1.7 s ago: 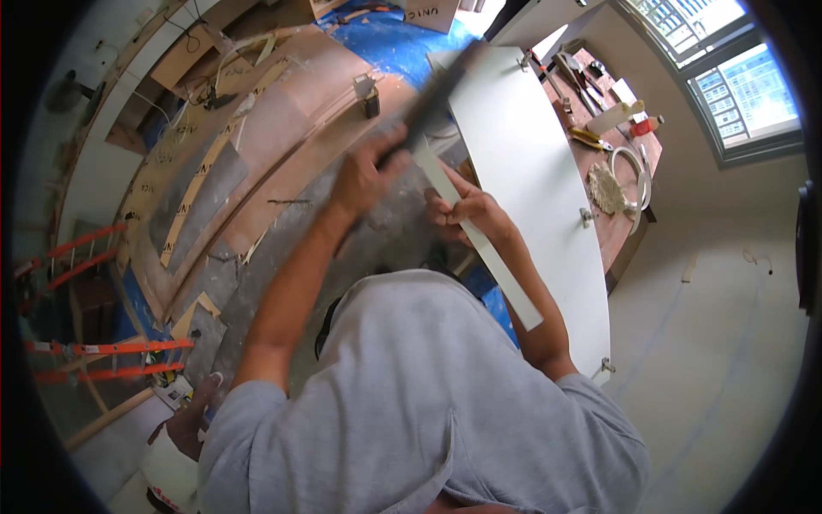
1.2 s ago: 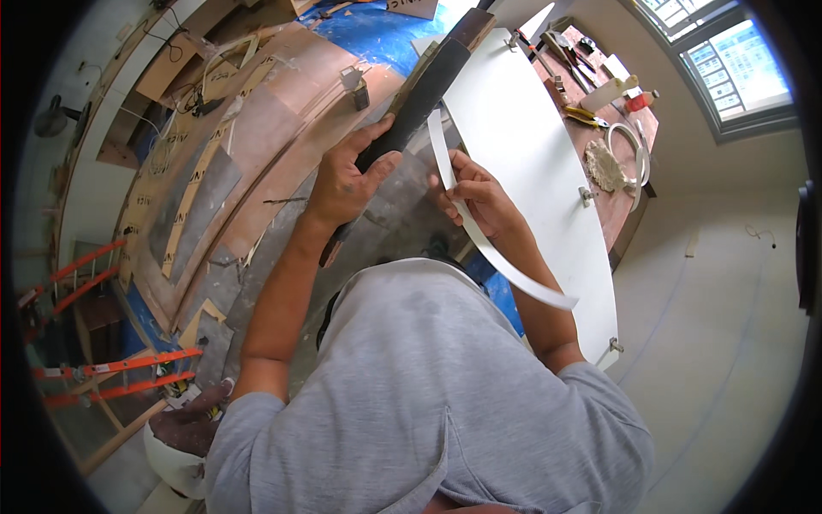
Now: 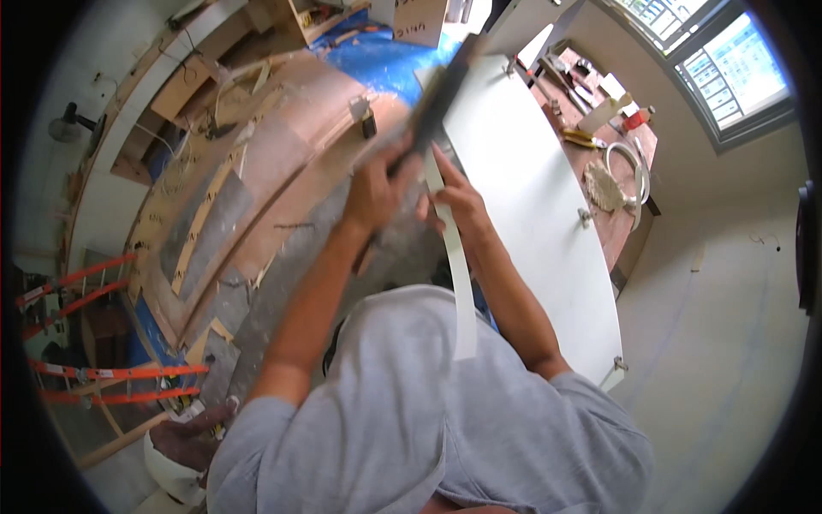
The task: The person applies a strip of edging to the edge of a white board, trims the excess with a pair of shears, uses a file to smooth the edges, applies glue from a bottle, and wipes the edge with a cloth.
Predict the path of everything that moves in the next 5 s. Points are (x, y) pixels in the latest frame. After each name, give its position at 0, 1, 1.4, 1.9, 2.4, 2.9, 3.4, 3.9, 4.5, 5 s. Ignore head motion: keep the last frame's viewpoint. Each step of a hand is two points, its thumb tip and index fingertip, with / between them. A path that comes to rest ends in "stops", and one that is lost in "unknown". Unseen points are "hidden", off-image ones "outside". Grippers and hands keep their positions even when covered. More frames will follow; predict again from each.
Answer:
wooden stick wrapped in dark sandpaper: (419, 135) (364, 175) (393, 153) (418, 154) (467, 179) (453, 167) (454, 181) (467, 190) (412, 144) (451, 190)
short white edging strip: (455, 247) (452, 168) (444, 165) (390, 177) (438, 208) (450, 173) (439, 145) (448, 139) (439, 188) (453, 223)
left hand: (417, 156)/(410, 131) (342, 172)/(374, 181) (379, 175)/(392, 168) (411, 185)/(415, 170) (430, 213)/(440, 180) (444, 195)/(443, 166) (435, 192)/(435, 163) (451, 200)/(452, 171) (408, 153)/(420, 139) (444, 203)/(444, 168)
right hand: (438, 194)/(428, 143) (492, 132)/(493, 131) (447, 174)/(451, 174) (437, 235)/(439, 212) (496, 254)/(451, 219) (453, 233)/(451, 174) (453, 222)/(448, 165) (466, 209)/(461, 155) (467, 258)/(442, 197) (455, 243)/(446, 187)

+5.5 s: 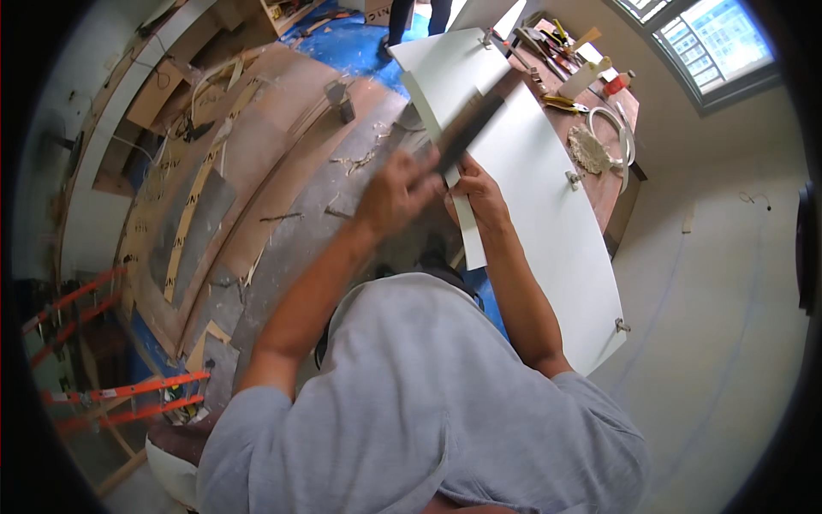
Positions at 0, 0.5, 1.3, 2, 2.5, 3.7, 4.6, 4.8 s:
wooden stick wrapped in dark sandpaper: (443, 154) (417, 126) (429, 132) (437, 149) (405, 118) (436, 136) (432, 136) (463, 170)
short white edging strip: (450, 170) (454, 184) (460, 186) (461, 188) (455, 190) (464, 226) (481, 213) (489, 237)
left hand: (430, 174)/(427, 147) (410, 158)/(409, 130) (430, 159)/(427, 130) (444, 192)/(446, 163) (403, 121)/(409, 106) (439, 160)/(434, 133) (427, 156)/(426, 123) (452, 190)/(455, 158)
right hand: (447, 187)/(433, 146) (463, 204)/(440, 153) (470, 207)/(451, 157) (468, 210)/(452, 160) (476, 225)/(453, 171) (451, 188)/(441, 142) (478, 209)/(467, 160) (477, 214)/(464, 167)

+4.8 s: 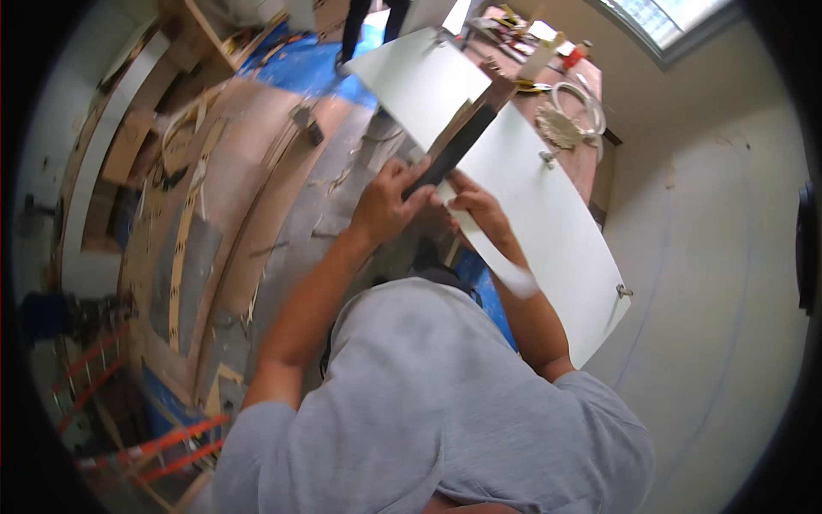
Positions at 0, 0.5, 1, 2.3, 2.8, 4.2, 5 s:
wooden stick wrapped in dark sandpaper: (434, 171) (451, 166) (529, 174) (605, 289) (566, 384) (583, 344) (584, 352)
short white edging strip: (473, 231) (481, 247) (550, 252) (529, 187) stops
left hand: (427, 192)/(424, 160) (449, 191)/(449, 164) (522, 194)/(529, 171) (598, 266)/(592, 290) (604, 236)/(601, 227) (600, 232)/(587, 222) (595, 241)/(584, 234)
right hand: (457, 211)/(436, 167) (470, 225)/(454, 182) (542, 221)/(529, 184) (624, 297)/(609, 272) (577, 380)/(570, 377) (587, 346)/(584, 337) (585, 352)/(588, 346)

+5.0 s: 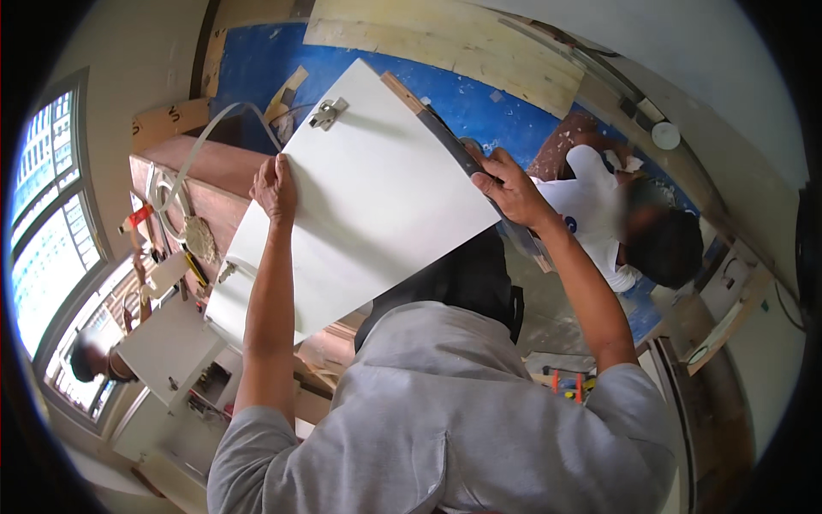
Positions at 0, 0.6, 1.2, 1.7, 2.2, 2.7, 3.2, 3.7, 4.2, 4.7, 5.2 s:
wooden stick wrapped in dark sandpaper: (473, 167) (395, 51) (373, 51) (387, 65) (412, 95) (445, 118) (470, 149) (521, 181) (435, 120) (424, 106) (411, 90)
left hand: (281, 154)/(283, 162) (281, 152)/(282, 157) (282, 149)/(284, 154) (284, 150)/(286, 157) (281, 147)/(283, 155) (280, 145)/(280, 148) (277, 142)/(279, 144) (270, 147)/(275, 150) (274, 150)/(276, 155) stops
right hand: (471, 171)/(466, 143) (371, 38)/(374, 35) (357, 47)/(370, 53) (373, 58)/(387, 64) (403, 87)/(404, 75) (436, 114)/(436, 108) (461, 143)/(458, 132) (518, 174)/(512, 159) (422, 116)/(419, 100) (424, 114)/(420, 92) (402, 84)/(403, 75)

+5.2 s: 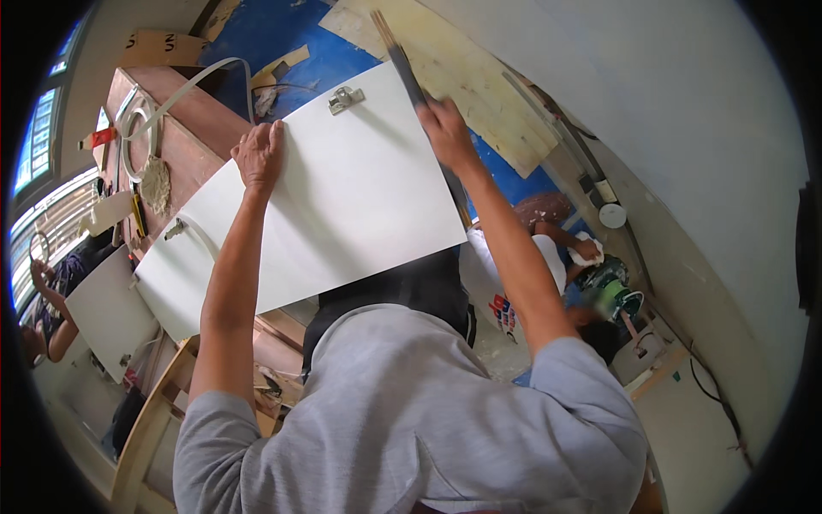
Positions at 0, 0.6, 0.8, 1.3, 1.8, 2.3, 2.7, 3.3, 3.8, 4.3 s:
wooden stick wrapped in dark sandpaper: (428, 118) (303, 52) (230, 157) (164, 181) stops
short white edging strip: (213, 264) (213, 264) (213, 264) (213, 264) (213, 264) (242, 226) (369, 218) (394, 287) (390, 267) (395, 255)
left hand: (278, 122)/(272, 131) (261, 131)/(268, 119) (221, 211)/(250, 198) (213, 298)/(218, 293) (234, 325)/(241, 319) (273, 304)/(282, 300) (306, 322)/(310, 324) (102, 358)/(95, 367) (97, 330)/(94, 329) (73, 320)/(70, 324)
right hand: (419, 109)/(421, 100) (303, 9)/(299, 26) (217, 140)/(225, 134) (169, 184)/(161, 176) (224, 228)/(221, 194) (247, 181)/(255, 180) (377, 178)/(384, 182) (394, 255)/(399, 256) (404, 225)/(401, 220) (409, 212)/(407, 209)

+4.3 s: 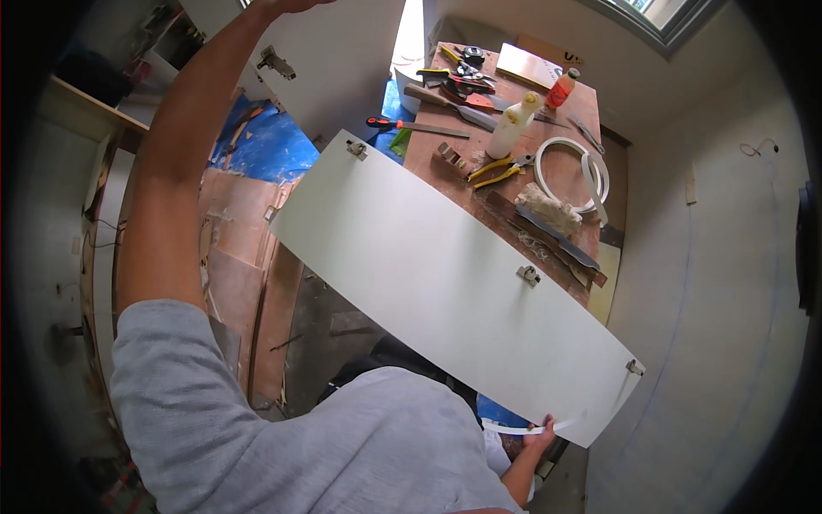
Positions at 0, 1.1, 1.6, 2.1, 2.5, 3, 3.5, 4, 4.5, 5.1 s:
short white edging strip: (533, 430) (532, 433) (533, 433) (533, 434) (565, 442) (564, 434) (601, 442) (678, 420) (684, 402) (645, 400)
long white board with three hinges: (469, 296) (469, 296) (469, 296) (469, 296) (471, 312) (470, 312) (455, 342) (500, 367) (515, 356) (527, 320)
second white hinged door panel: (337, 67) (429, 62) (456, 84) (451, 93) (470, 145) stops
left hand: outside outside (534, 14)/(506, 14) (449, 38)/(438, 41) (489, 247)/(487, 229) (491, 246)/(478, 224) (458, 291)/(434, 282) (417, 355)/(408, 348) (442, 341)/(436, 336) (431, 306)/(435, 296)
right hand: (556, 419)/(550, 414) (553, 421)/(544, 416) (554, 420)/(545, 416) (557, 420)/(549, 415) (571, 433)/(568, 424) (574, 424)/(569, 414) (608, 433)/(603, 424) (688, 405)/(682, 399) (708, 389)/(701, 382) (660, 387)/(653, 374)

